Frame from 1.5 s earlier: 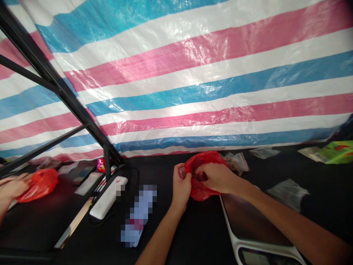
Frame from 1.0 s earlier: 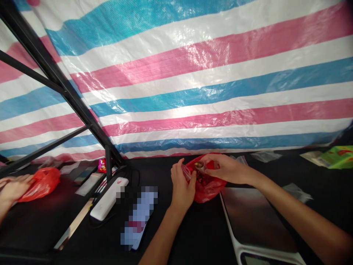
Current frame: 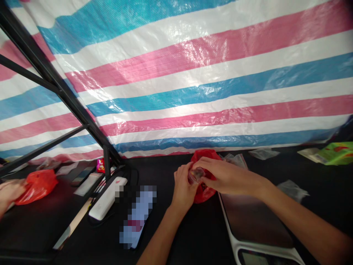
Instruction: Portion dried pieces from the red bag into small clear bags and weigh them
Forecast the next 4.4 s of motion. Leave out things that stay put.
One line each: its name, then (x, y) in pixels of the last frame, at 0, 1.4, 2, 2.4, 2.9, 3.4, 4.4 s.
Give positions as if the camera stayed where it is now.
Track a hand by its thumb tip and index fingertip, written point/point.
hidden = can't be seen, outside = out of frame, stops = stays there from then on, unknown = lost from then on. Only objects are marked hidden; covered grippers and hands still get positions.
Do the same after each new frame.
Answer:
small clear zip bag: (193, 177) (186, 173) (187, 176) (184, 174) (182, 172) (182, 171) (181, 176)
left hand: (199, 178)/(195, 164) (188, 178)/(188, 173) (193, 180)/(188, 175) (191, 179)/(187, 172) (190, 175)/(186, 172) (190, 172)/(186, 170) (189, 172)/(182, 175)
right hand: (203, 178)/(195, 175) (207, 173)/(203, 166) (210, 175)/(204, 171) (203, 177)/(203, 175) (203, 176)/(203, 175) (204, 174)/(202, 172) (206, 168)/(198, 166)

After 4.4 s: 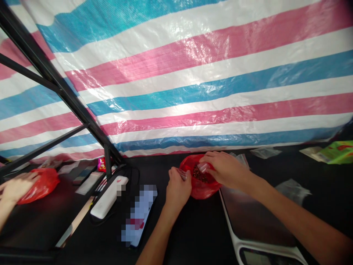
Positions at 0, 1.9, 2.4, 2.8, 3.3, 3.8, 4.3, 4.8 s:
small clear zip bag: (182, 174) (179, 171) (187, 175) (184, 172) (186, 174) (184, 172) (179, 171) (191, 176)
small clear plastic scoop cup: (202, 168) hidden (191, 168) (198, 160) (203, 172) (211, 170) (203, 175) (195, 170)
left hand: (190, 170)/(184, 173) (185, 169)/(181, 168) (194, 172)/(194, 168) (189, 169)/(189, 165) (190, 173)/(187, 174) (189, 178)/(186, 174) (187, 172)/(182, 169) (198, 175)/(194, 173)

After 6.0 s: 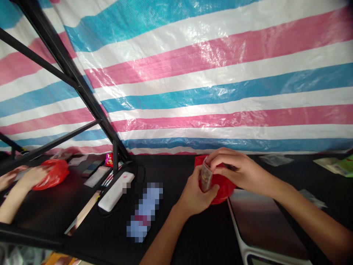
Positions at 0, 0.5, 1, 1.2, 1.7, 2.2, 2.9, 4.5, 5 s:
small clear zip bag: (206, 177) (267, 221) (266, 221) (266, 221) (266, 220) (211, 177) (194, 172) (263, 212) (263, 212)
small clear plastic scoop cup: (209, 176) (208, 184) stops
left hand: (217, 185)/(212, 170) (201, 175)/(201, 168) (187, 169)/(184, 161) (185, 169)/(182, 161) (187, 170)/(189, 164) (219, 185)/(213, 168) (194, 174)/(195, 164) (195, 172)/(202, 169) (195, 171)/(202, 173)
right hand: (214, 169)/(212, 173) (253, 200)/(254, 203) (253, 181)/(251, 183) (255, 190)/(249, 188) (252, 197)/(251, 202) (221, 174)/(222, 178) (221, 166)/(215, 167) (254, 190)/(256, 192) (249, 181)/(249, 185)

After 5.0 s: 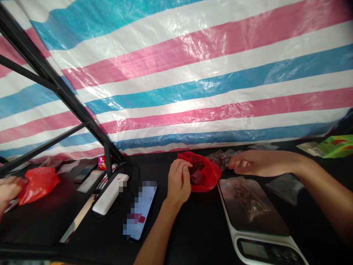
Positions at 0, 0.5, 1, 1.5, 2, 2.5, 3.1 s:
small clear zip bag: (249, 199) (249, 199) (233, 195) (210, 182) stops
left hand: (185, 167)/(193, 168) (183, 166)/(191, 166) (199, 176)/(204, 173) (198, 172)/(208, 171) (207, 174)/(210, 176) (207, 174)/(209, 179) (206, 175)/(208, 180)

